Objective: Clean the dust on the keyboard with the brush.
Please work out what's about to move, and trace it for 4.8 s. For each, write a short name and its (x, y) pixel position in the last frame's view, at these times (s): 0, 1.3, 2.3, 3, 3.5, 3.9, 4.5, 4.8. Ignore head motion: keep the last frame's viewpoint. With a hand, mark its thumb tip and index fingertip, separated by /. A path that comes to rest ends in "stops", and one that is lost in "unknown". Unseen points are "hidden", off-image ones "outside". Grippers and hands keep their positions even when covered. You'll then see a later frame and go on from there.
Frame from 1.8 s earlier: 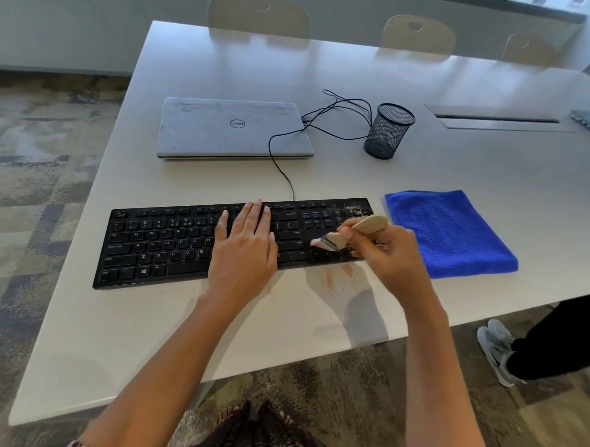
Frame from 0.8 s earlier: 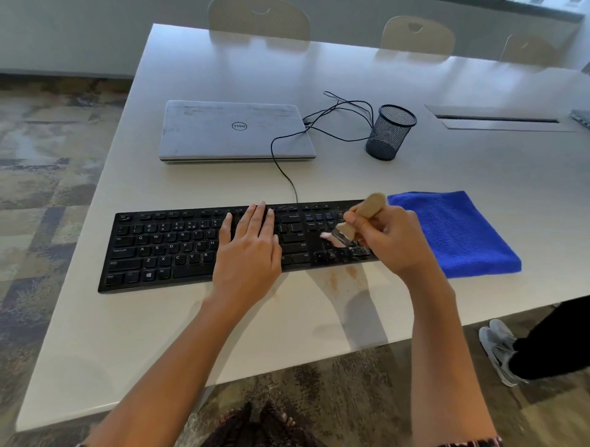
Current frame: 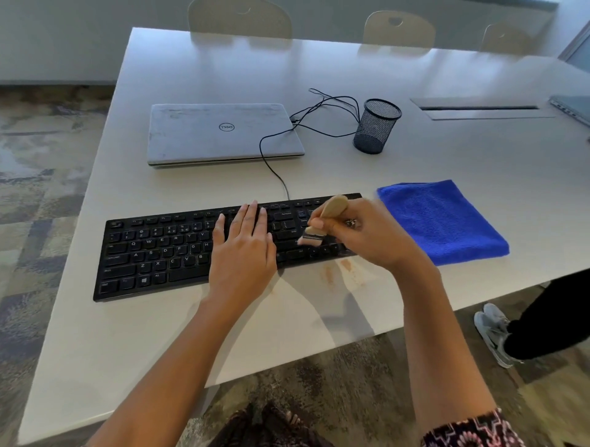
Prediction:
wooden-handled brush: (322, 221) (326, 233) (365, 215) (358, 229) (338, 223) (332, 226) (358, 183) (346, 192)
left hand: (267, 235)/(257, 212) (267, 234)/(257, 212) (267, 235)/(257, 214) (270, 234)/(260, 210) (267, 231)/(261, 207) (262, 230)/(261, 205) (295, 232)/(278, 206) (300, 235)/(281, 206)
right hand: (314, 222)/(311, 228) (320, 226)/(317, 230) (357, 203)/(354, 214) (350, 215)/(363, 243) (330, 210)/(330, 224) (329, 223)/(325, 229) (350, 178)/(344, 178) (342, 185)/(348, 202)

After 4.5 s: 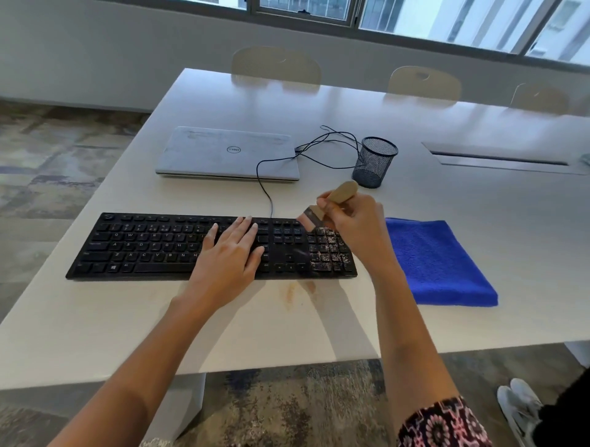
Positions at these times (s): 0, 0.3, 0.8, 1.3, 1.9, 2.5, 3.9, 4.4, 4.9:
wooden-handled brush: (326, 206) (317, 214) (347, 195) (337, 203) (344, 192) (345, 207) (328, 203) (324, 203) (349, 201)
right hand: (319, 199)/(314, 200) (313, 206)/(318, 224) (342, 192)/(342, 193) (331, 195)/(338, 204) (337, 185)/(338, 192) (337, 199)/(337, 207) (322, 207)/(322, 209) (317, 202)/(319, 206) (344, 204)/(343, 204)

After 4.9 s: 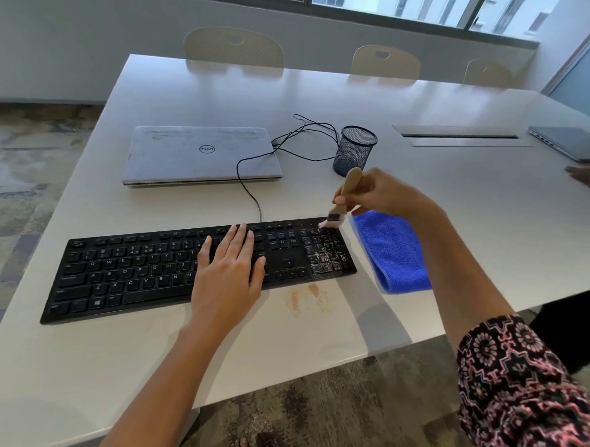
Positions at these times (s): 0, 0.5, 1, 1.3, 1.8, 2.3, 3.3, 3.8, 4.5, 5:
wooden-handled brush: (343, 199) (311, 201) (330, 187) (338, 205) (343, 201) (333, 197) (333, 220) (325, 215) (336, 213) (329, 214)
right hand: (338, 202)/(338, 203) (310, 203)/(308, 201) (323, 188)/(323, 188) (331, 201)/(338, 213) (335, 194)/(344, 213) (324, 190)/(328, 201) (324, 208)/(331, 220) (317, 218)/(321, 219) (329, 216)/(330, 216) (323, 215)/(321, 216)

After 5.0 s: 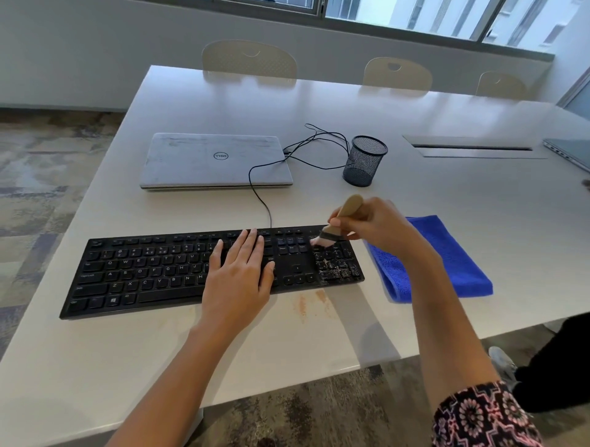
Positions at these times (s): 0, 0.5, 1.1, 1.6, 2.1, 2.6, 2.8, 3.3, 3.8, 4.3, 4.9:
wooden-handled brush: (338, 221) (348, 209) (362, 212) (376, 238) (380, 237) (360, 230) (369, 242) (328, 234) (324, 235) (321, 220) (314, 225)
right hand: (332, 222)/(330, 223) (344, 208)/(343, 212) (355, 211)/(355, 218) (367, 240)/(364, 242) (369, 234)/(368, 236) (357, 220)/(361, 244) (362, 229)/(376, 254) (320, 237)/(323, 242) (314, 235)/(314, 240) (317, 211)/(323, 231) (308, 222)/(313, 234)

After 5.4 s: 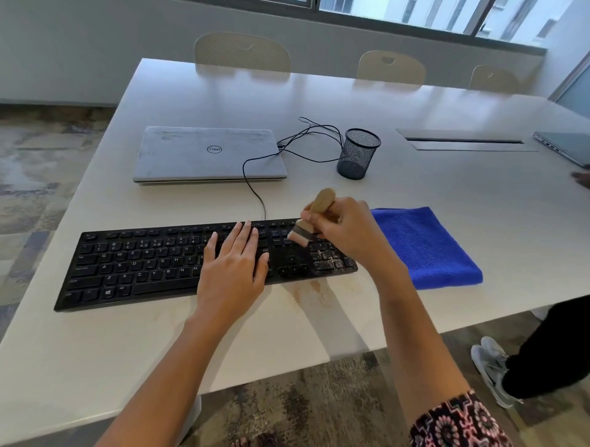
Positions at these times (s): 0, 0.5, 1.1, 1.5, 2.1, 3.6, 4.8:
wooden-handled brush: (312, 217) (351, 224) (337, 224) (325, 222) (329, 237) (332, 226) (336, 238)
right hand: (303, 215)/(305, 221) (340, 224)/(341, 227) (328, 226)/(332, 234) (319, 215)/(321, 224) (323, 219)/(335, 241) (322, 224)/(325, 233) (327, 239)/(335, 249)

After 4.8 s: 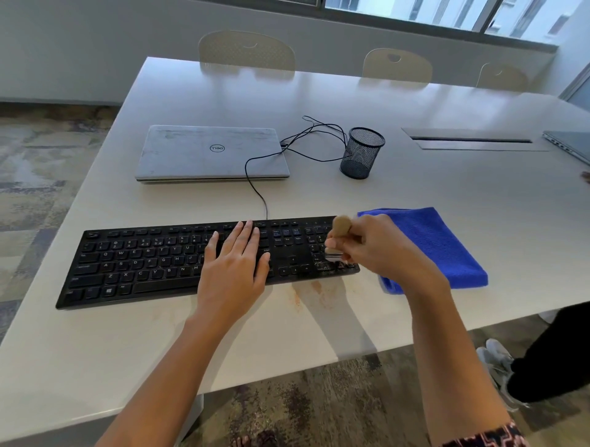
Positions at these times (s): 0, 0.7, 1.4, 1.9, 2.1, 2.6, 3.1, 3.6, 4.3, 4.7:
wooden-handled brush: (337, 239) (318, 240) (330, 241) (311, 237) (328, 225) (336, 237) (338, 247) (320, 252) (366, 243) (373, 249)
right hand: (328, 239)/(336, 249) (311, 240)/(320, 253) (323, 228)/(335, 252) (305, 238)/(307, 242) (318, 221)/(319, 227) (327, 229)/(331, 244) (332, 230)/(344, 260) (313, 250)/(308, 256) (357, 242)/(349, 240) (367, 238)/(368, 258)

